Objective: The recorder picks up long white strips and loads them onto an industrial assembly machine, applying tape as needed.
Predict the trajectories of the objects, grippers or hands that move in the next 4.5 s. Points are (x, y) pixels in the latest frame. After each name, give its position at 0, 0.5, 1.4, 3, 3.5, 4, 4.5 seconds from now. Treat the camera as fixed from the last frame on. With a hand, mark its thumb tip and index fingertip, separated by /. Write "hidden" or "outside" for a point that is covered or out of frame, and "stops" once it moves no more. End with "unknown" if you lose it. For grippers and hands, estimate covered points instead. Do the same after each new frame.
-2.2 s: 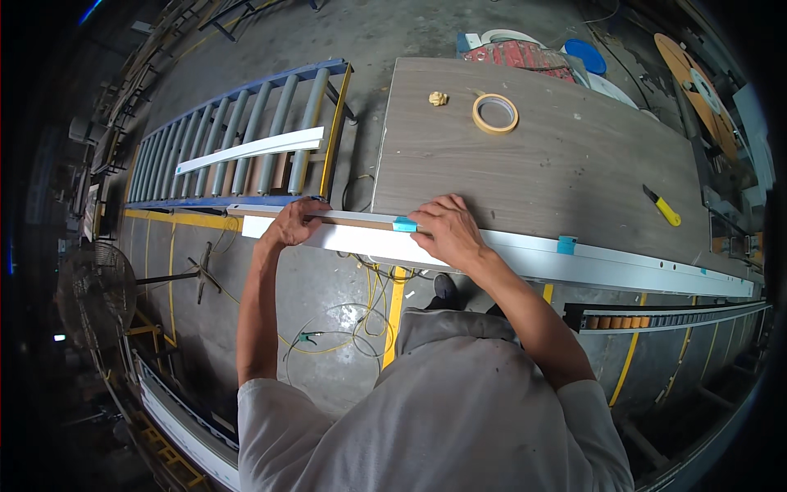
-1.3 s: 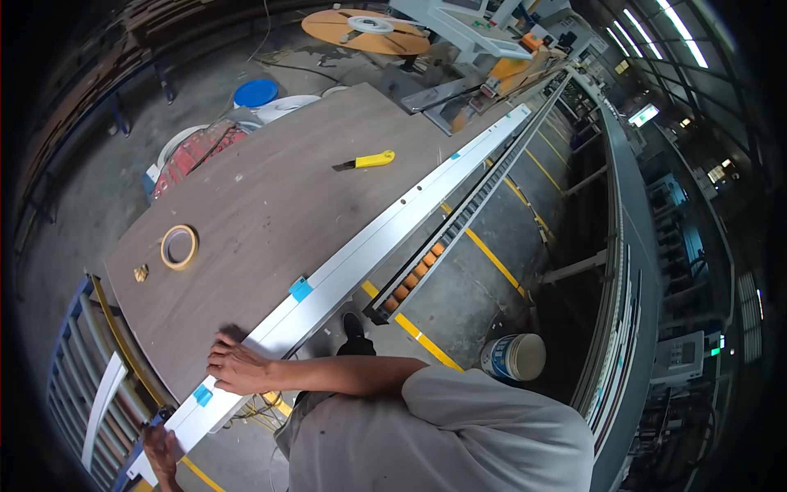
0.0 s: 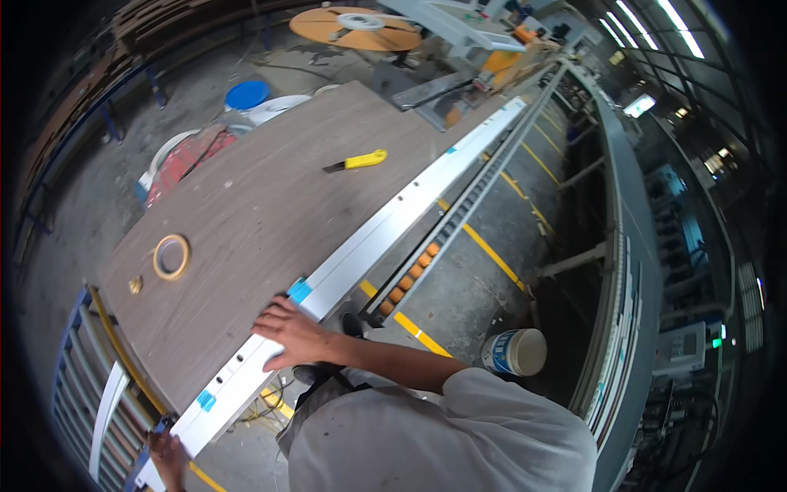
short white strip with blue tab: (191, 418) (191, 433) (192, 427) (203, 304) stops
long white strip: (407, 205) (407, 205) (407, 205) (407, 205) (407, 205) (407, 205) (436, 185)
left hand: (175, 444)/(166, 436) (193, 433)/(183, 423) (186, 435)/(180, 428) (420, 216)/(403, 193) (471, 170)/(459, 148) (486, 158)/(470, 132) (482, 157)/(463, 135)
right hand: (272, 372)/(255, 333) (295, 349)/(273, 321) (282, 378)/(250, 337) (503, 255)/(513, 243) (527, 200)/(529, 195) (531, 135)/(530, 135) (513, 103)/(510, 106)

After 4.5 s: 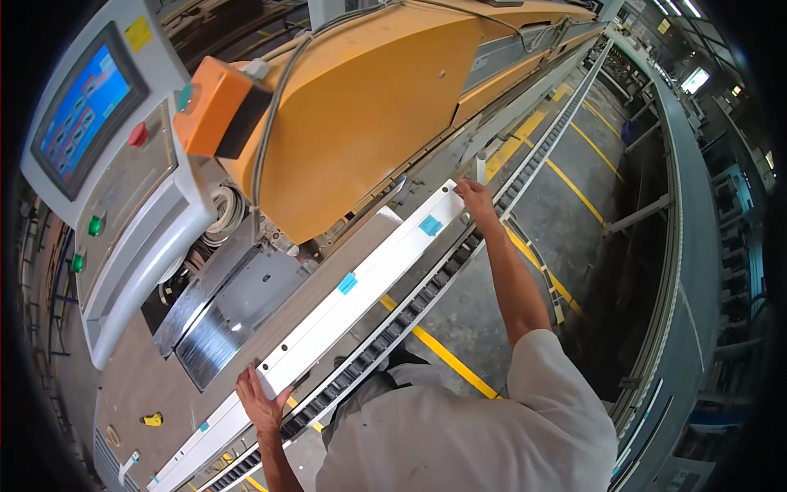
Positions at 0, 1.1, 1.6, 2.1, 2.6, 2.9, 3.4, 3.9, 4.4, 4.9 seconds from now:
roll of masking tape: (113, 435) (113, 435) (113, 435) (113, 435) (113, 435) (113, 435) (113, 436) (106, 421) (206, 451) (274, 416)
left hand: (294, 390)/(250, 367) (292, 391)/(247, 368) (292, 388)/(248, 365) (306, 380)/(262, 358) (266, 394)/(216, 377) (142, 420)/(133, 421) (122, 428)/(117, 431) (111, 429)/(113, 423) (195, 448)/(206, 441) (272, 406)/(276, 404)
right hand: (458, 181)/(458, 181) (448, 193)/(449, 186) (454, 189)/(453, 186) (473, 178)/(470, 174) (492, 182)/(497, 177) (444, 272)/(463, 258) (373, 375)/(385, 364) (328, 386)/(334, 368) (233, 393)/(238, 400) (350, 349)/(347, 350)

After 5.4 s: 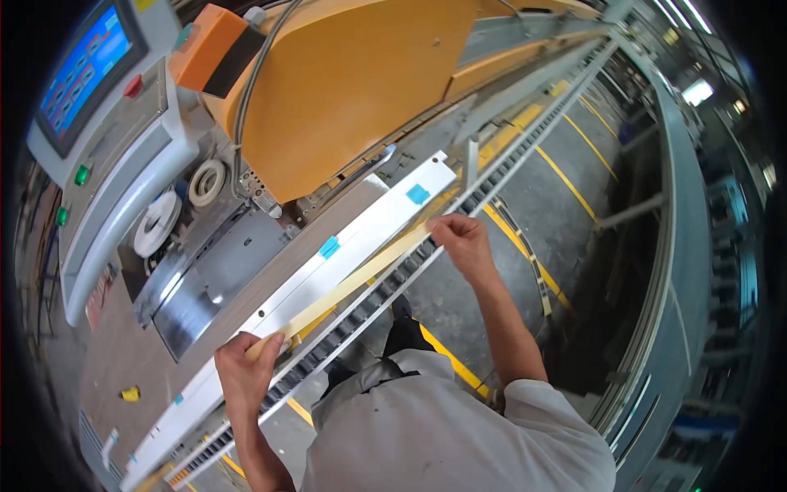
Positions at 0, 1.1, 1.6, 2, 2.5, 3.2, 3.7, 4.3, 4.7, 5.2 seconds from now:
roll of masking tape: (258, 351) (335, 252) (336, 251) (336, 251) (336, 248) (335, 252) stops
left hand: (275, 337)/(265, 352) (343, 247)/(326, 262) stops
right hand: (430, 226)/(427, 229) (441, 168)/(445, 170) (440, 168)/(446, 169) (440, 167)/(446, 169) (439, 165)/(445, 166) (446, 169)/(447, 154) (435, 183)/(435, 163) (439, 169)/(447, 158) (430, 168)/(430, 167) (439, 163)/(437, 167)

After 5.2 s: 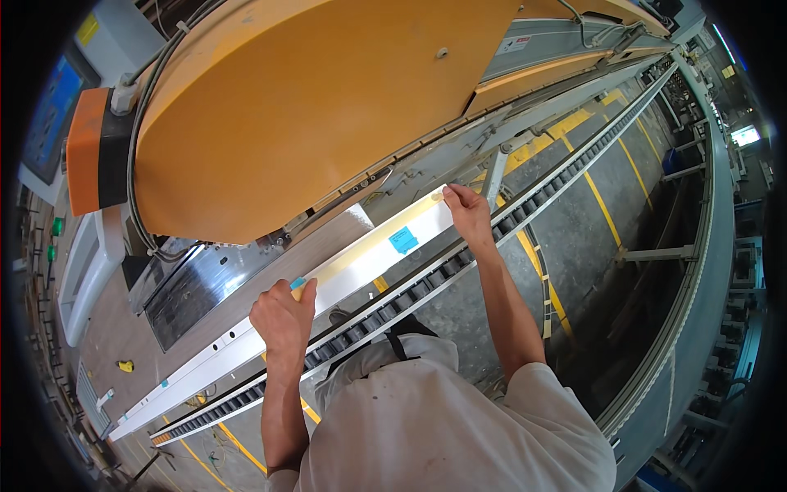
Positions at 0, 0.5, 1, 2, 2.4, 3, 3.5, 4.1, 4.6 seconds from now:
roll of masking tape: (298, 294) (299, 298) (317, 295) (315, 297) (297, 320) (328, 320) (328, 320) (287, 309) (292, 300)
left hand: (310, 285)/(288, 298) (314, 287)/(292, 300) (325, 288)/(311, 284) (328, 293)/(313, 292) (322, 311)/(298, 301) (352, 302)/(304, 280) (351, 301)/(306, 282) (306, 294)/(295, 292) (307, 286)/(293, 289)
right hand: (444, 189)/(442, 190) (437, 201)/(443, 194) (439, 199)/(443, 197) (435, 227)/(436, 226) (458, 210)/(459, 209) (464, 195)/(461, 194) (464, 193)/(460, 194) (450, 203)/(450, 204) (442, 200)/(443, 200)

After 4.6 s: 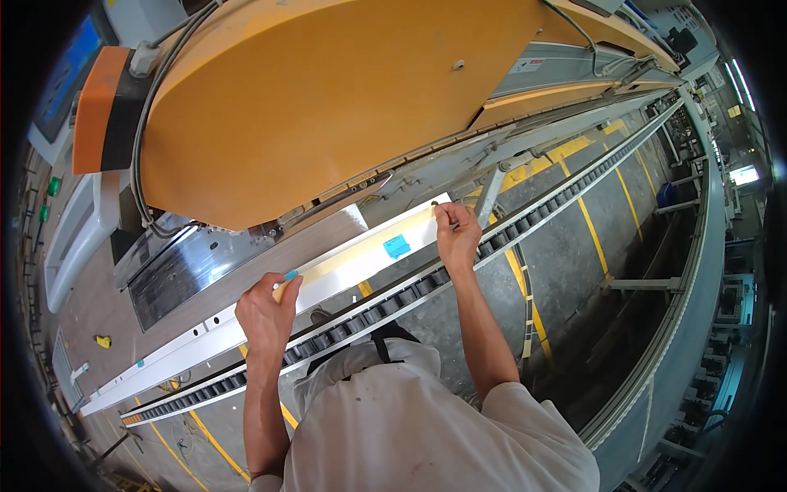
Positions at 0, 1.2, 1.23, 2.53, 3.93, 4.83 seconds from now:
roll of masking tape: (279, 293) (283, 289) (283, 290) (290, 285) (180, 354) (172, 362)
left hand: (296, 280)/(282, 282) (298, 277)/(282, 280) (298, 278)/(282, 280) (303, 278)/(285, 279) (193, 343)/(179, 342) (195, 340)/(181, 330)
right hand: (438, 210)/(440, 211) (433, 211)/(448, 208) (435, 212)/(452, 205) (363, 280)/(383, 232) (352, 292)/(362, 246) (222, 346)/(203, 301)

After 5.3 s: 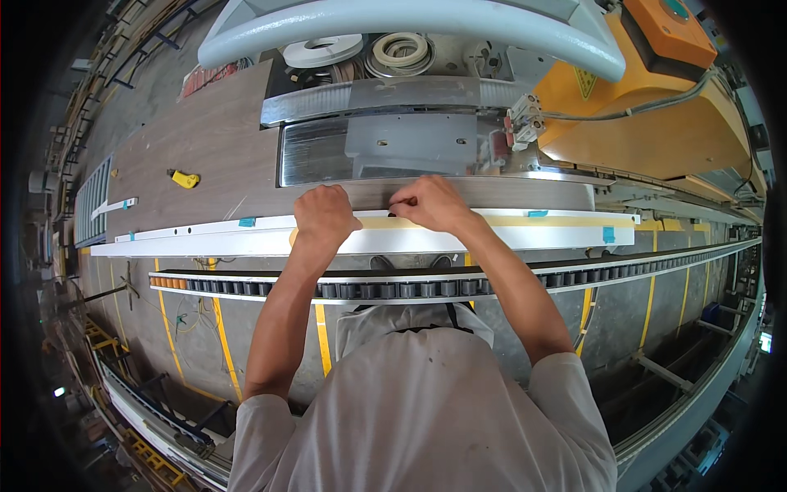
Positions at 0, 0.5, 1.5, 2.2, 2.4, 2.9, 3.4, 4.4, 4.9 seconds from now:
roll of masking tape: (298, 237) (297, 238) (298, 235) (322, 231) (324, 235) (319, 236) (314, 237) (326, 234) (328, 233)
left hand: (353, 226)/(334, 207) (353, 227)/(332, 208) (354, 224)/(331, 209) (353, 225)/(331, 205) (345, 225)/(326, 204) (340, 225)/(318, 206) (336, 224)/(316, 209) (349, 224)/(322, 209) (348, 227)/(325, 206)
right hand: (396, 211)/(394, 202) (401, 212)/(394, 211) (419, 194)/(417, 189) (389, 270)/(399, 226) (437, 266)/(460, 222) (541, 249)/(574, 223) (516, 245)/(546, 222) (583, 241)/(607, 225) (423, 256)/(455, 220)

